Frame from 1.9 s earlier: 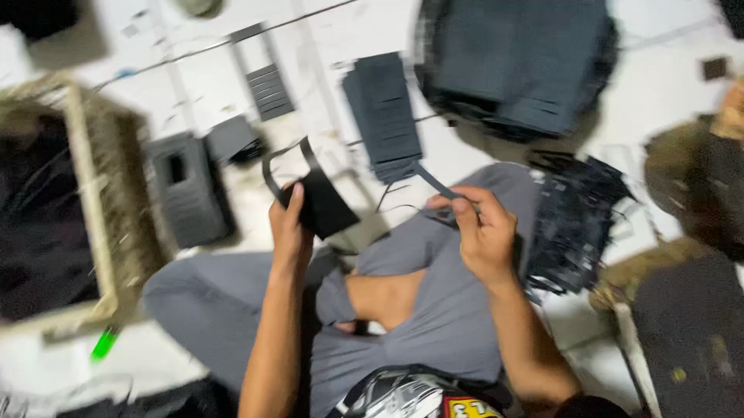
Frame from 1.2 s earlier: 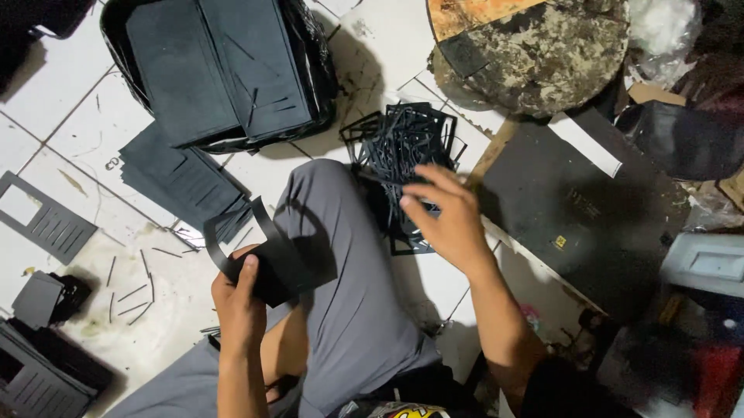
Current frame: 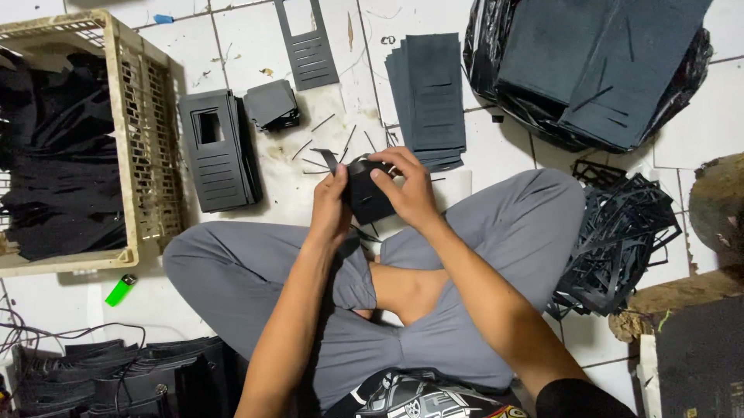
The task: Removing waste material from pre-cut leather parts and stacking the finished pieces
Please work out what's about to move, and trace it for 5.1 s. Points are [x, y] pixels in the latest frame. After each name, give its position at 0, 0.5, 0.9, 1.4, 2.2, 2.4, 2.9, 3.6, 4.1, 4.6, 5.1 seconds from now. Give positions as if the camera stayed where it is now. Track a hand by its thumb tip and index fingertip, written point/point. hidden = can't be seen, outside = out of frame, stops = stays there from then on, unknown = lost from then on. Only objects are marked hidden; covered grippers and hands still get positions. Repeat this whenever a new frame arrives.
black slotted leather panel with window: [363, 186] [362, 181] [364, 186] [348, 176] [364, 174] [369, 183] [368, 177] [371, 176] [375, 183] [371, 177] [372, 177]
left hand: [340, 168]/[354, 175] [346, 166]/[363, 171] [359, 169]/[366, 177] [336, 160]/[338, 165] [360, 166]/[360, 181] [361, 166]/[363, 183] [366, 175]/[364, 182] [372, 177]/[367, 178] [373, 176]/[372, 183] stops
right hand: [370, 175]/[368, 160] [370, 168]/[370, 160] [374, 169]/[372, 168] [378, 169]/[380, 178] [372, 182]/[372, 181] [373, 184]/[369, 183] [371, 188]/[377, 190] stops

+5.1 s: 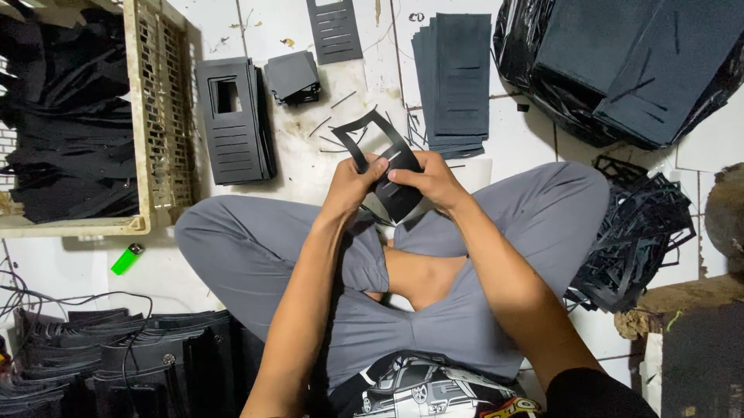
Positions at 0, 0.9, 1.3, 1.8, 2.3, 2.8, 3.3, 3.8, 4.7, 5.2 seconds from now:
black slotted leather panel with window: [386, 163] [383, 160] [387, 164] [389, 172] [382, 166] [381, 161] [375, 161] [389, 156] [387, 174] [386, 180]
left hand: [387, 160]/[385, 170] [391, 167]/[386, 169] [389, 166]/[387, 173] [390, 171]/[392, 180] [393, 168]/[391, 174] [392, 164]/[391, 167] [383, 156]/[385, 158] [390, 166]/[388, 172] [384, 168]/[386, 172] [392, 175]/[390, 179]
right hand: [385, 177]/[396, 179] [393, 176]/[397, 177] [395, 179]/[397, 178] [395, 187]/[400, 187] [397, 176]/[400, 177] [396, 175]/[397, 176] [388, 170]/[393, 149] [394, 156]/[397, 158] [393, 172]/[392, 167] [398, 164]/[395, 167]

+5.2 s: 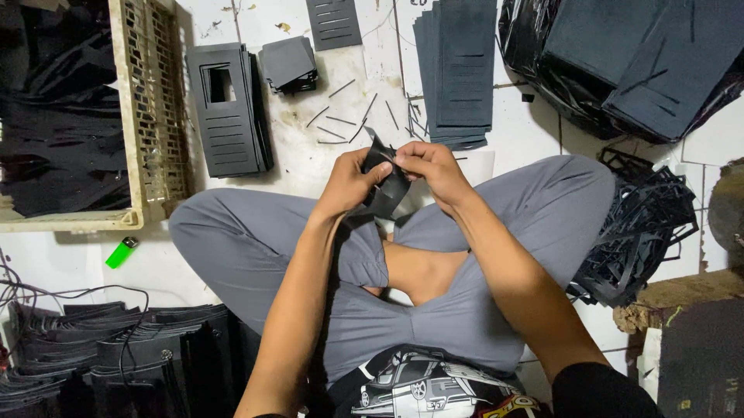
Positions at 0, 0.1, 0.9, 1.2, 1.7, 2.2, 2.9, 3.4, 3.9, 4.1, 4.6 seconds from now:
black slotted leather panel with window: [385, 174] [385, 174] [383, 173] [384, 169] [383, 164] [387, 150] [387, 146] [390, 143] [391, 142] [392, 140] [396, 136]
left hand: [391, 168]/[388, 172] [388, 168]/[387, 172] [391, 176]/[385, 176] [393, 169]/[386, 168] [395, 175]/[390, 166] [390, 174]/[384, 169] [381, 151]/[384, 152] [373, 142]/[385, 156] [371, 141]/[386, 159] [375, 143]/[385, 151] [377, 160]/[380, 126]
right hand: [397, 158]/[394, 161] [398, 159]/[394, 162] [395, 170]/[395, 170] [400, 152]/[396, 156] [401, 156]/[397, 159] [441, 124]/[437, 126] [406, 150]/[408, 150] [415, 151]/[408, 141] [409, 146]/[406, 132] [412, 144]/[413, 129] [419, 141]/[421, 113]

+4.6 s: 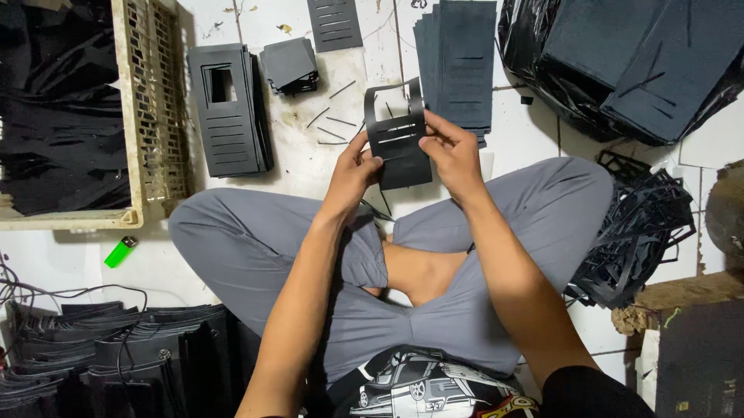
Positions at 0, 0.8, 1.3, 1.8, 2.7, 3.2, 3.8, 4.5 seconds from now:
black slotted leather panel with window: [398, 137] [393, 134] [389, 129] [394, 136] [350, 135] [373, 136] [338, 127] [377, 136]
left hand: [379, 161]/[382, 127] [379, 147]/[377, 138] [382, 151]/[377, 138] [381, 147]/[377, 137] [351, 133]/[356, 142] [371, 130]/[374, 137] [325, 125]/[327, 124] [373, 142]/[375, 140]
right hand: [420, 143]/[422, 115] [414, 147]/[401, 114] [404, 141]/[402, 124] [433, 125]/[412, 130] [386, 152]/[386, 147] [372, 165]/[384, 129] [419, 139]/[410, 145] [395, 150]/[392, 144]

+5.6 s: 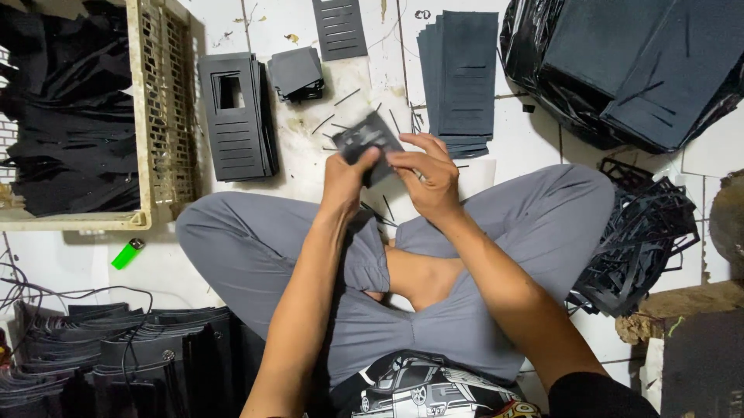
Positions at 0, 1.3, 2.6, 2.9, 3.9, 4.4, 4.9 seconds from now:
black slotted leather panel with window: [369, 144] [366, 140] [369, 137] [225, 117] stops
second slotted leather panel with window: [468, 73] [468, 73] [468, 73] [468, 73] [468, 73] [462, 76] [480, 91]
left hand: [376, 152]/[371, 151] [370, 143]/[370, 149] [333, 166]/[332, 146] [192, 161]/[185, 149] [443, 148]/[444, 127] [442, 157]/[447, 133] [407, 120]/[419, 116]
right hand: [392, 160]/[390, 163] [390, 159]/[391, 163] [397, 113]/[398, 92] [251, 84]/[258, 70] [480, 135]/[484, 126] [484, 128]/[490, 117] [469, 128]/[470, 126]

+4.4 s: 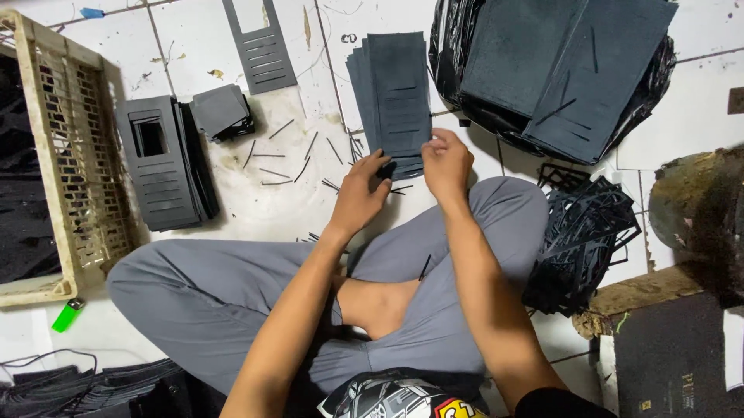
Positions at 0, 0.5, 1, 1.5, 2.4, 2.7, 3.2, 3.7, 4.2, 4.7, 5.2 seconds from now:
second slotted leather panel with window: [401, 98] [411, 120] [314, 204] [322, 206] [330, 200] stops
small square leather cutout: hidden hidden [354, 182] [394, 145] [276, 153] [224, 124] [229, 125] [264, 107] [270, 114] [262, 114] [246, 127]
stack of small leather squares: [223, 113] [223, 113] [223, 113] [223, 113] [223, 113] [223, 113] [223, 113] [232, 123] [240, 120] [188, 101] [200, 104]
left hand: [388, 182]/[390, 158] [346, 151]/[360, 145] [312, 191]/[322, 166] [315, 197]/[318, 174] [261, 173]/[257, 172] [193, 149]/[187, 143] [216, 154]/[218, 148] [244, 146]/[225, 100] [239, 149]/[231, 99] [200, 126]/[177, 84] [206, 135]/[184, 86]
right hand: [428, 147]/[432, 135] [404, 158]/[404, 156] [342, 229]/[346, 216] [400, 145]/[406, 137] [295, 158]/[301, 136] [259, 122]/[272, 98] [256, 130]/[269, 111] [278, 110]/[279, 99] [284, 114]/[283, 105] [277, 112]/[277, 105] [265, 126]/[260, 113]

